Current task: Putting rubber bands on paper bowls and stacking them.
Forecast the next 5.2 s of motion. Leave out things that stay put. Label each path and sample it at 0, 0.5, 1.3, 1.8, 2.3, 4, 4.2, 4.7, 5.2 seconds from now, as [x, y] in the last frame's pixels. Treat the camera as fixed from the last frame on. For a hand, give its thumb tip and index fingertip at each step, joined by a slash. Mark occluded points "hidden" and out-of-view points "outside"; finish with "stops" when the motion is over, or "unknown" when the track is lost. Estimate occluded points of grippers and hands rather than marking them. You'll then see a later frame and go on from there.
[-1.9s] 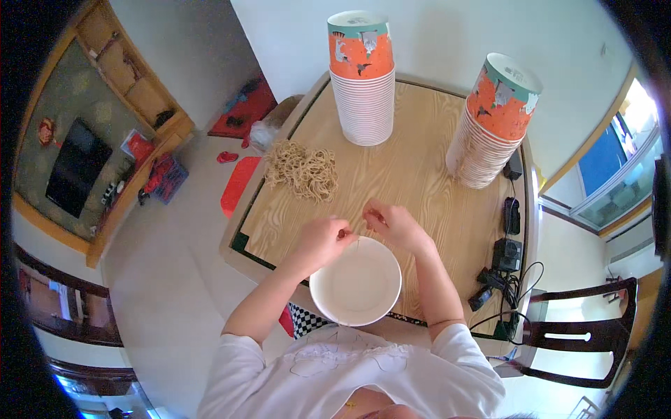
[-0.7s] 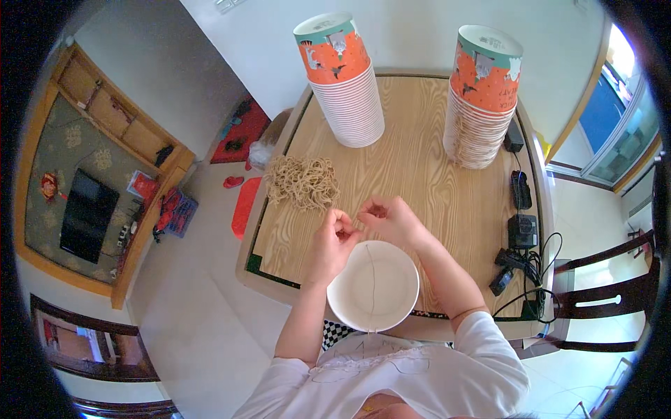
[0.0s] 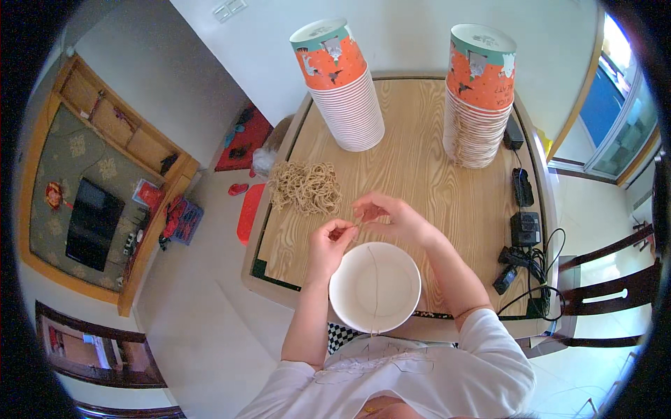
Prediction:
piece of tan twine: [368, 247] [369, 248] [369, 248] [374, 268] [348, 259] [359, 252] stops
left hand: [354, 229]/[353, 228] [356, 229]/[355, 229] [357, 230]/[356, 230] [353, 238]/[354, 263] [350, 231]/[348, 240] [359, 253]/[360, 251] [355, 247]/[356, 248] [344, 239]/[350, 242] [348, 245]/[350, 241]
right hand: [366, 223]/[359, 210] [369, 221]/[371, 220] [367, 221]/[370, 217] [357, 237]/[362, 236] [359, 235]/[364, 233] [361, 240]/[364, 241] [364, 246]/[363, 244] [365, 245]/[364, 240] [365, 243]/[364, 238]

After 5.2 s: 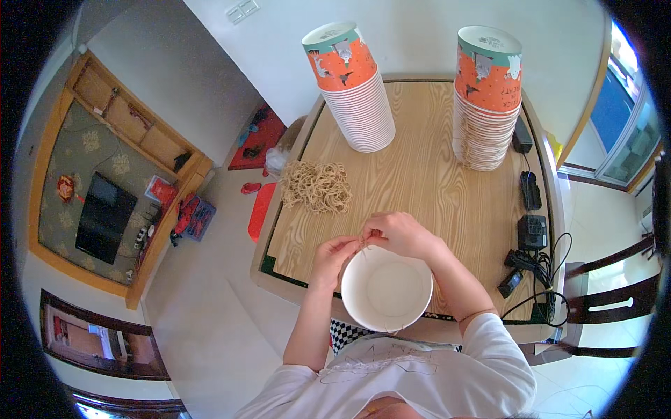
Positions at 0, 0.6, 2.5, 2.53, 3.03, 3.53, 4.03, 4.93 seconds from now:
left hand: [355, 243]/[357, 240] [361, 243]/[361, 240] [343, 236]/[343, 235] [344, 236]/[344, 235] [360, 245]/[352, 232] [360, 247]/[359, 239] [353, 250]/[351, 247] [347, 250]/[348, 249]

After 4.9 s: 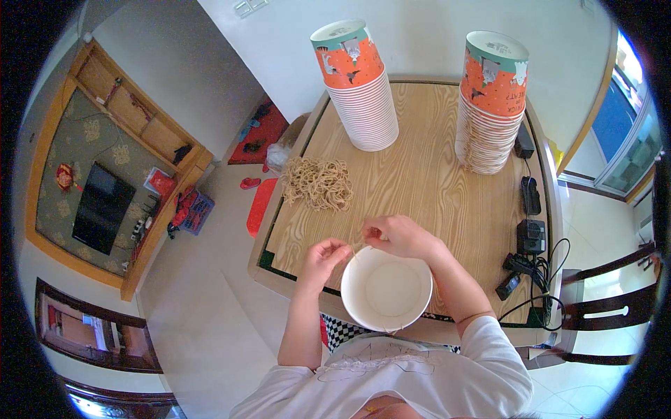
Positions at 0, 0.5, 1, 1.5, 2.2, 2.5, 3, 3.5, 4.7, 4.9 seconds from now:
piece of tan twine: [355, 249] [364, 250] [375, 248] [370, 247] [373, 249] [383, 252] [388, 253] stops
left hand: [347, 248]/[348, 247] [354, 238]/[355, 234] [362, 239]/[363, 234] [358, 236]/[358, 234] [363, 239]/[362, 237] [359, 246]/[360, 246] [365, 242]/[367, 242] [357, 249]/[359, 250] [360, 242]/[361, 242] [372, 245]/[371, 245]
right hand: [372, 244]/[373, 237] [371, 245]/[362, 240] [376, 234]/[370, 231] [373, 236]/[376, 231] [372, 238]/[374, 233] [383, 230]/[383, 225] [384, 231]/[387, 225] stops

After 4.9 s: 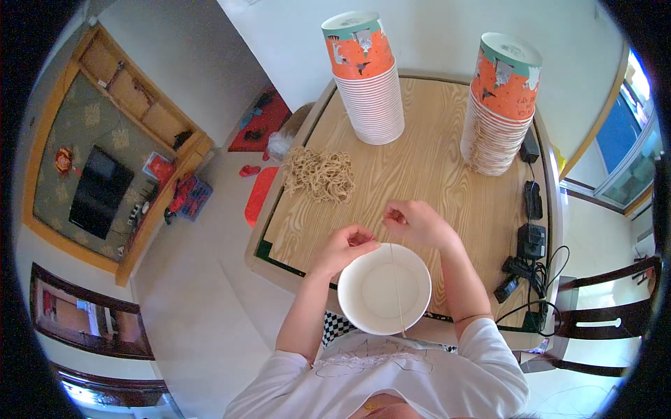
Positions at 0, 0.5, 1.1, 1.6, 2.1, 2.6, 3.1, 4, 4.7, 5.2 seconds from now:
orange and teal paper bowl: [385, 289] [384, 289] [368, 278] [369, 246] [416, 188] [511, 18] [509, 62] [503, 71] stops
orange and teal paper bowl: [358, 45] [358, 45] [358, 45] [358, 45] [358, 45] [358, 45] [358, 45] [358, 45] [356, 47] [354, 27]
piece of tan twine: [391, 251] [394, 251] [374, 246] [333, 225] [333, 225] [333, 225] [333, 225] hidden hidden hidden
left hand: [373, 240]/[372, 240] [357, 246]/[360, 248] [326, 264]/[323, 269] [313, 252]/[310, 235] [361, 204]/[357, 175] [457, 4]/outside [476, 57]/[472, 45] [401, 175]/[396, 160] [401, 207]/[396, 198] [405, 206]/[399, 199]
right hand: [389, 224]/[392, 218] [392, 225]/[396, 219] [385, 238]/[381, 232] [390, 221]/[381, 199] [448, 172]/[437, 144] [561, 28]/[557, 0] [543, 81]/[541, 57] [499, 76]/[489, 56] [366, 28]/[365, 24] outside

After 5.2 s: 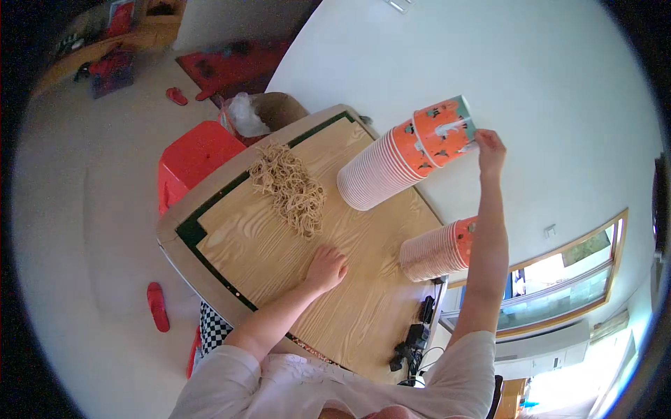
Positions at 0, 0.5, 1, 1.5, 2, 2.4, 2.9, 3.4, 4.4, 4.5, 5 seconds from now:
orange and teal paper bowl: [443, 131] [375, 259] [329, 307] [331, 301] [324, 294] [350, 319] [350, 319] [350, 319] [327, 306] stops
piece of tan twine: hidden hidden hidden hidden [451, 188] [380, 316] [386, 313] [387, 311] [366, 301] stops
left hand: [345, 268]/[343, 259] [323, 249]/[328, 240] [301, 271]/[307, 269] [290, 225]/[286, 221] [560, 79]/[550, 80] [376, 310]/[379, 301] [379, 311]/[378, 309] [377, 311]/[376, 307] [364, 298]/[361, 297] [363, 305]/[362, 303] [359, 309]/[358, 304]
right hand: [479, 137]/[478, 133] [424, 250]/[418, 249] [362, 297]/[356, 295] [366, 295]/[359, 294] [364, 288]/[359, 287] [413, 302]/[416, 297] [391, 319]/[395, 311] [395, 318]/[399, 312] [371, 311]/[371, 304] stops

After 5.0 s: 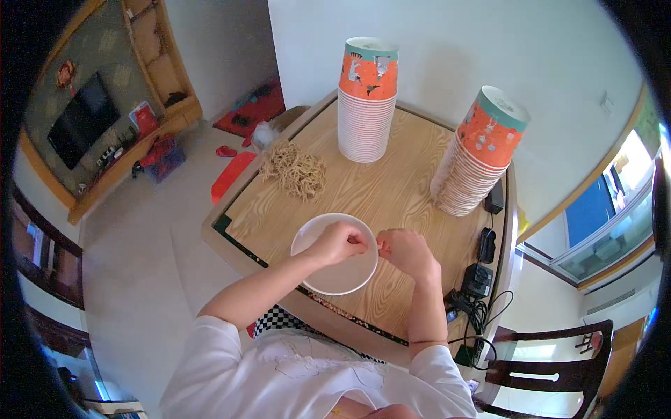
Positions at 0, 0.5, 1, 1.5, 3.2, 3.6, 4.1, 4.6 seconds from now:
orange and teal paper bowl: [334, 256] [334, 256] [335, 256] [333, 254] [321, 240] [326, 239] [342, 273] [355, 283]
piece of tan twine: [372, 245] [371, 245] [372, 244] [373, 243] [358, 222] [361, 213] [349, 233] [347, 240]
left hand: [363, 251]/[363, 247] [365, 248]/[365, 243] [366, 246]/[366, 244] [368, 246]/[368, 244] [352, 225]/[349, 223] [343, 211]/[342, 206] [352, 225]/[350, 231] [345, 233]/[349, 236]
right hand: [378, 253]/[381, 245] [378, 253]/[381, 245] [379, 253]/[382, 245] [379, 250]/[381, 243] [364, 224]/[361, 221] [368, 216]/[370, 215] [361, 218]/[361, 215] [362, 222]/[360, 215]

